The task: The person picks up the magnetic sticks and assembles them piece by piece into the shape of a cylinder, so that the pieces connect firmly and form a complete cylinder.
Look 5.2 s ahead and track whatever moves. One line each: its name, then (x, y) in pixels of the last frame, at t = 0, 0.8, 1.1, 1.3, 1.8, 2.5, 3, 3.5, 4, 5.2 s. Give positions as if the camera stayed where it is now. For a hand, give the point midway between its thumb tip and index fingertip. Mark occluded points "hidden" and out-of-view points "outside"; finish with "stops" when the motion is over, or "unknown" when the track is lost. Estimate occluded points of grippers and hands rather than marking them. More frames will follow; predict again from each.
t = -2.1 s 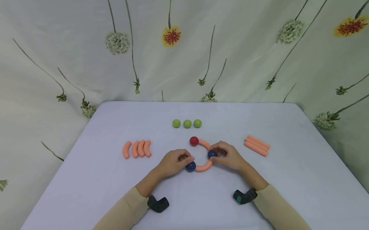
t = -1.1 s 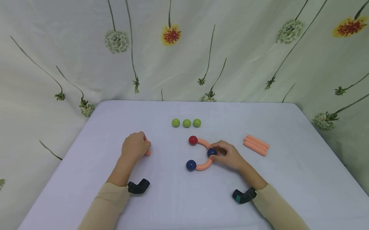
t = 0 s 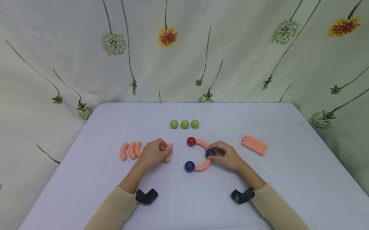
magnetic ring assembly with red and blue balls: (199, 155) (200, 155) (200, 155) (199, 155) (197, 156) (197, 157) (197, 157) (197, 158) (198, 158) (201, 162)
curved peach magnetic stick: (168, 153) (183, 153) (184, 151) (184, 152) (183, 154) (183, 156) (183, 156) (184, 160) (188, 168) (200, 176)
left hand: (162, 148) (177, 149) (178, 147) (177, 147) (177, 150) (177, 152) (177, 152) (177, 156) (183, 151) (183, 159)

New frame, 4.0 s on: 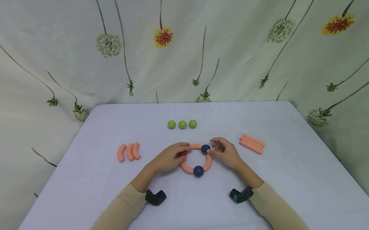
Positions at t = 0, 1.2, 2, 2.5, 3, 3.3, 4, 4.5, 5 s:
curved peach magnetic stick: (186, 169) (198, 176) (195, 176) (195, 175) (195, 175) (195, 174) (194, 167) stops
straight peach magnetic stick: (254, 139) (254, 139) (253, 138) (260, 137) (251, 125) (240, 126) (212, 143) (207, 147) (207, 147)
left hand: (181, 151) (180, 159) (180, 151) (178, 152) (179, 151) (179, 151) (173, 148) stops
right hand: (201, 147) (204, 148) (243, 133) (253, 136) (244, 122) (232, 123) (204, 144) (198, 150) (196, 155)

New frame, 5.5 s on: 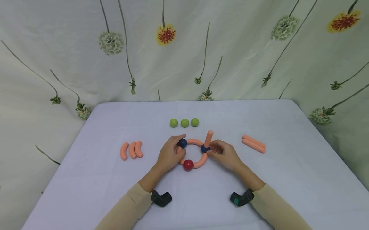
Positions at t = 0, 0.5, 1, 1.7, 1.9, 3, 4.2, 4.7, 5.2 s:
magnetic ring assembly with red and blue balls: (193, 153) (203, 160) (205, 162) (202, 171) (202, 171) (197, 159) stops
curved peach magnetic stick: (201, 162) (214, 158) (216, 155) (207, 157) (206, 157) (199, 147) stops
straight peach magnetic stick: (208, 139) (207, 136) (205, 137) (196, 145) (196, 145) (185, 138) stops
straight peach magnetic stick: (254, 141) (254, 141) (254, 141) (254, 141) (254, 141) (252, 140) (251, 132) (240, 128) (221, 141)
left hand: (178, 142) (183, 150) (186, 155) (190, 156) (191, 157) (180, 148) stops
right hand: (200, 148) (203, 148) (202, 150) (196, 156) (197, 156) (243, 135) (242, 130) (231, 124) (213, 138)

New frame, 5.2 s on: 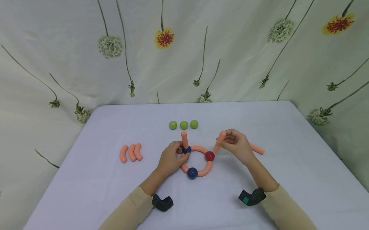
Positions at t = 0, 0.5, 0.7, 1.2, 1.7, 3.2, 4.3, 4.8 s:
magnetic ring assembly with red and blue balls: (196, 160) (196, 160) (196, 160) (196, 160) (198, 159) (202, 171) (198, 162) (198, 162)
curved peach magnetic stick: (198, 148) (198, 148) (198, 148) (199, 148) (198, 147) (188, 173) (186, 166) (185, 166)
straight peach magnetic stick: (184, 139) (185, 139) (185, 139) (185, 139) (184, 140) (195, 177) (194, 169) (194, 169)
straight peach magnetic stick: (220, 142) (214, 145) (214, 145) (213, 146) (214, 142) (194, 147) (188, 141) (187, 140)
straight peach magnetic stick: (254, 148) (254, 148) (254, 148) (254, 148) (254, 148) (254, 148) (239, 143) (222, 145)
left hand: (180, 149) (180, 149) (180, 149) (180, 149) (181, 150) (189, 157) (183, 150) (183, 150)
right hand: (212, 139) (207, 144) (206, 145) (200, 153) (202, 151) (212, 144) (229, 141) (214, 146)

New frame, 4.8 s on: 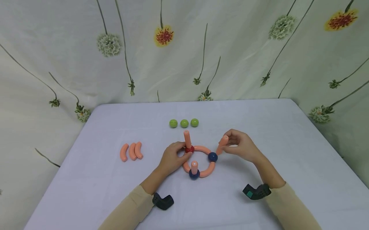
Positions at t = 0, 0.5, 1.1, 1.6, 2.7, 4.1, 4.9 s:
magnetic ring assembly with red and blue balls: (198, 161) (199, 161) (199, 161) (201, 159) (210, 159) (196, 164) (195, 167)
curved peach magnetic stick: (186, 165) (186, 165) (186, 166) (189, 166) (209, 172) (196, 177) (196, 180)
straight peach magnetic stick: (194, 167) (194, 167) (194, 168) (203, 166) (229, 158) (213, 160) (214, 164)
straight peach magnetic stick: (187, 139) (188, 139) (188, 139) (186, 141) (196, 154) (180, 164) (179, 165)
straight peach magnetic stick: (222, 144) (217, 147) (216, 148) (215, 142) (214, 134) (195, 139) (196, 140)
left hand: (183, 149) (183, 149) (183, 149) (182, 150) (188, 157) (184, 149) (185, 151)
right hand: (215, 145) (210, 148) (205, 155) (206, 151) (209, 147) (202, 148) (193, 126)

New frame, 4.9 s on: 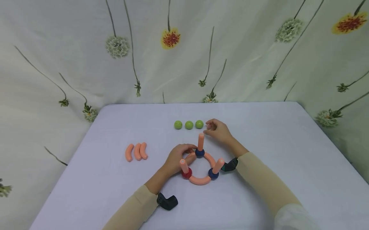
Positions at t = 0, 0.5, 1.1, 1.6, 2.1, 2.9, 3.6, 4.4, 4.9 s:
green magnetic ball: (199, 125) (199, 124) (202, 124) (203, 126) (203, 125) (202, 130) (201, 132) (201, 135) (198, 135)
right hand: (198, 128) (192, 124) (194, 123) (195, 124) (195, 126) (194, 130) (192, 140) (192, 143) (191, 145)

